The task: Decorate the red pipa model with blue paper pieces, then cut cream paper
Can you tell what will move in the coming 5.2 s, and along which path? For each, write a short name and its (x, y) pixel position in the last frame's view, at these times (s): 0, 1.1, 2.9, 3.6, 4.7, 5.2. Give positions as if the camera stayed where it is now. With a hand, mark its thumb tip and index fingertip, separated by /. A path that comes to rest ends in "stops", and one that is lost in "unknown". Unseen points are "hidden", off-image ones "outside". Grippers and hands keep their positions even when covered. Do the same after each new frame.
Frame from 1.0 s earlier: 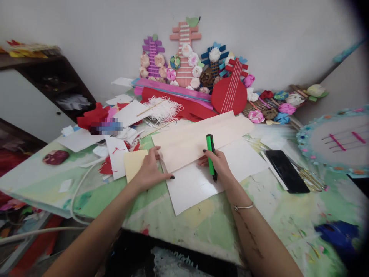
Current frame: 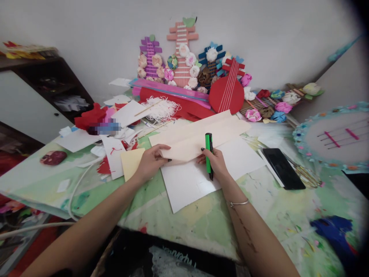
green utility knife: (209, 155) (209, 156) (269, 150) (224, 152) (213, 147) (211, 148)
large cream paper sheet: (198, 138) (198, 137) (199, 157) (199, 157) (195, 145) (195, 143)
left hand: (169, 160)/(170, 150) (175, 152)/(175, 146) (206, 215)/(206, 212) (161, 137)/(159, 134) (195, 223)/(193, 177) (192, 226)/(192, 179)
right hand: (201, 149)/(201, 154) (202, 149)/(201, 154) (281, 134)/(262, 147) (227, 140)/(218, 149) (206, 145)/(204, 142) (204, 147)/(202, 143)

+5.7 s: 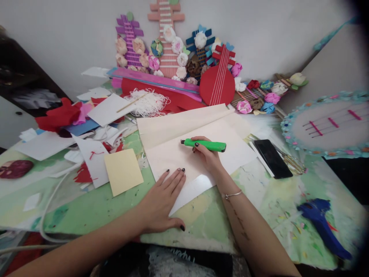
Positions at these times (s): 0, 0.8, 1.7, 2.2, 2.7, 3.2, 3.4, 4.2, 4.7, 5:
green utility knife: (204, 145) (199, 150) (199, 149) (200, 145) (198, 145) (200, 146) (204, 149) (197, 152) (192, 157) (192, 157)
left hand: (186, 228)/(187, 178) (184, 212)/(183, 172) (179, 215)/(182, 172) (181, 200)/(177, 164) (178, 203)/(176, 165) (177, 196)/(182, 172) (176, 202)/(189, 187) (173, 201)/(177, 174) (170, 200)/(170, 166) (167, 199)/(169, 167)
right hand: (197, 144)/(195, 140) (192, 155)/(193, 146) (190, 155)/(194, 146) (189, 151)/(195, 142) (189, 149)/(194, 141) (189, 154)/(196, 142) (192, 157)/(199, 145) (190, 162)/(191, 148) (187, 169)/(185, 155) (186, 169)/(185, 154)

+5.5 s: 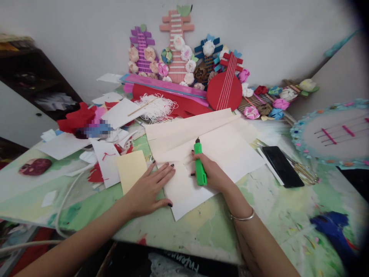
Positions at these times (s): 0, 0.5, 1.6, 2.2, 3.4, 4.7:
green utility knife: (199, 163) (192, 165) (190, 164) (203, 161) (205, 169) (204, 184)
large cream paper sheet: (195, 145) (195, 145) (195, 145) (195, 145) (200, 146) (203, 149)
left hand: (172, 204)/(177, 171) (184, 183)/(179, 161) (176, 179)/(179, 160) (174, 213)/(182, 178) (158, 140)/(156, 144) (159, 146)/(163, 144)
right hand: (193, 175)/(192, 160) (185, 179)/(183, 163) (186, 175)/(182, 163) (195, 168)/(196, 156) (201, 182)/(198, 163) (204, 198)/(196, 179)

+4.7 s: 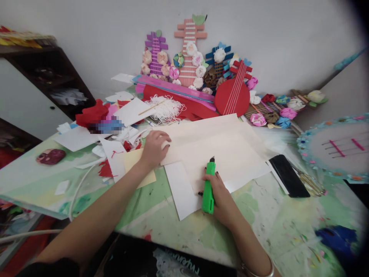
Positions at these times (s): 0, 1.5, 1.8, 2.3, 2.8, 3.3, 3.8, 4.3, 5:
green utility knife: (209, 186) (212, 186) (216, 189) (222, 168) (214, 169) stops
small pale yellow paper rectangle: (141, 171) hidden (151, 171) (196, 168) (197, 168) (196, 169) stops
right hand: (209, 200)/(202, 180) (211, 201)/(204, 179) (209, 187)/(205, 182) (207, 168)/(212, 163) (207, 170)/(208, 166) (209, 173)/(206, 167) stops

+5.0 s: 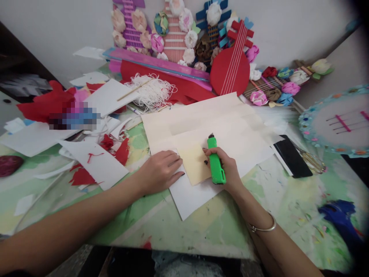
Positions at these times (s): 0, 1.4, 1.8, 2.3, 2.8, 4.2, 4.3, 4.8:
green utility knife: (216, 159) (215, 160) (215, 160) (215, 160) (218, 159) (249, 155) (250, 151) (247, 138)
left hand: (183, 172)/(184, 164) (182, 172)/(186, 163) (183, 172)/(186, 163) (183, 171)/(187, 165) (183, 170)/(187, 165) (202, 193)/(206, 168) (206, 193)/(206, 164) (196, 171)/(201, 159)
right hand: (211, 164)/(206, 156) (209, 164)/(206, 156) (209, 163)/(206, 157) (208, 163)/(206, 157) (209, 163)/(208, 155) (243, 149)/(232, 139) (252, 145)/(234, 136) (238, 129)/(235, 128)

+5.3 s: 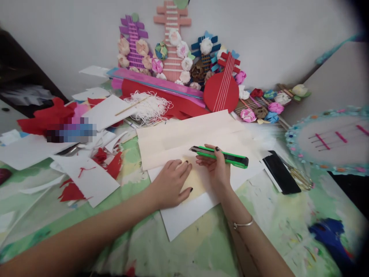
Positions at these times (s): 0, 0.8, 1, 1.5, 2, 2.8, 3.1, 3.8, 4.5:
green utility knife: (220, 156) (217, 160) (217, 159) (217, 159) (216, 160) (216, 161) (216, 160) (221, 166) (215, 169)
left hand: (192, 189)/(193, 167) (188, 186)/(192, 167) (188, 186)/(191, 167) (188, 195)/(192, 167) (187, 195)/(192, 168) (187, 200)/(192, 167) (180, 199)/(190, 162) (186, 195)/(192, 168) (187, 192)/(193, 167)
right hand: (215, 149)/(207, 147) (203, 156)/(204, 150) (204, 155)/(204, 149) (204, 155)/(204, 149) (203, 155)/(204, 149) (203, 156)/(204, 150) (203, 156)/(204, 150) (205, 161)/(206, 155) (202, 165)/(199, 157)

